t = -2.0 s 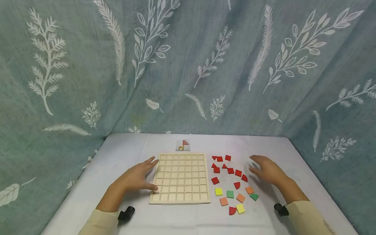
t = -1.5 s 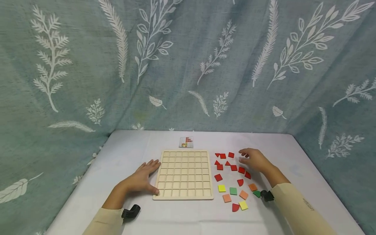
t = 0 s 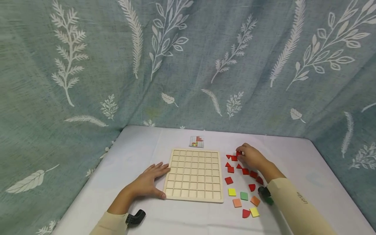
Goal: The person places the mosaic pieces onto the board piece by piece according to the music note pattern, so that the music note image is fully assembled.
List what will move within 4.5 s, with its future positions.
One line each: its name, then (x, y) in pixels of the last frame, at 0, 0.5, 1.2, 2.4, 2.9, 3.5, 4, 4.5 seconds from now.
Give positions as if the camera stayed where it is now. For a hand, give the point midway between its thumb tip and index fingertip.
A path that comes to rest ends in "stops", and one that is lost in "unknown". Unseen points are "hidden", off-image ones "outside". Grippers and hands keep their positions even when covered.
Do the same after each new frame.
red square tile: (239, 153) (225, 151) (205, 152) (195, 154) stops
right hand: (229, 154) (216, 152) (196, 153) (188, 154) (187, 154) (191, 154) (207, 151) (220, 153)

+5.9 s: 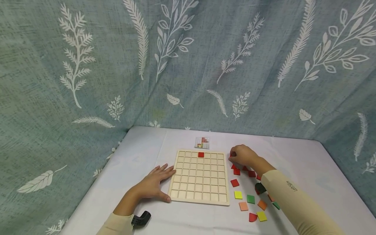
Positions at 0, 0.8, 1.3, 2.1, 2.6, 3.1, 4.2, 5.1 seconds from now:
red triangle tile: (233, 155) (221, 153) (213, 154) (209, 155) stops
right hand: (223, 158) (211, 156) (203, 158) (200, 157) (199, 157) (199, 156) (221, 155) (233, 160)

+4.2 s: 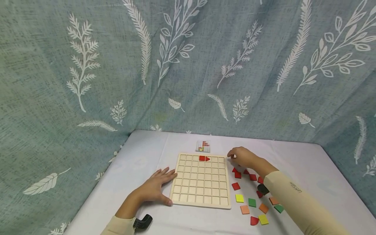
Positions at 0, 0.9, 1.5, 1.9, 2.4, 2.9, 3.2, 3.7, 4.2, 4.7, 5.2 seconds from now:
red square tile: hidden (241, 163) (241, 163) (237, 162) (227, 161) (216, 163) (211, 163) (205, 165) (203, 163) (202, 163) (200, 162)
right hand: (222, 158) (234, 163) (233, 164) (229, 162) (218, 162) (208, 163) (203, 165) (198, 166) (196, 165) (194, 166) (191, 165)

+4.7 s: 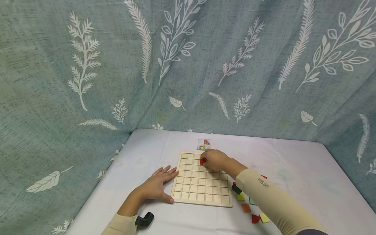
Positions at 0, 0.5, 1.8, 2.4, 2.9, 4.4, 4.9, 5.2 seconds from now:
red square tile: (239, 174) (239, 174) (239, 174) (239, 174) (239, 173) (223, 166) (213, 164) (211, 163)
right hand: (196, 164) (192, 164) (214, 160) (229, 167) (231, 173) (214, 166) (205, 164) (203, 164)

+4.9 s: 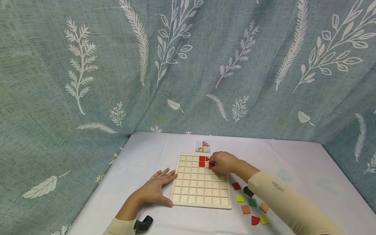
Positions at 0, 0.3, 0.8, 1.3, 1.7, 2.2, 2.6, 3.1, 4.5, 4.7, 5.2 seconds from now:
right hand: (203, 166) (202, 165) (201, 166) (199, 166) (198, 166) (198, 164) (200, 164) (218, 164) (226, 170) (224, 169) (223, 168)

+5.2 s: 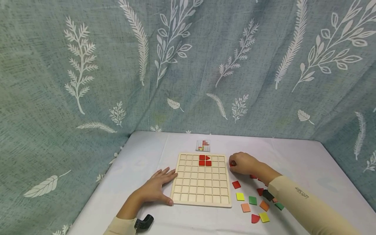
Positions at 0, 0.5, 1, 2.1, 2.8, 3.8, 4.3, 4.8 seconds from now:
red triangle tile: (233, 163) (224, 160) (216, 161) (214, 163) stops
right hand: (223, 167) (214, 164) (207, 164) (207, 164) (210, 161) (239, 167) (246, 176) (245, 177)

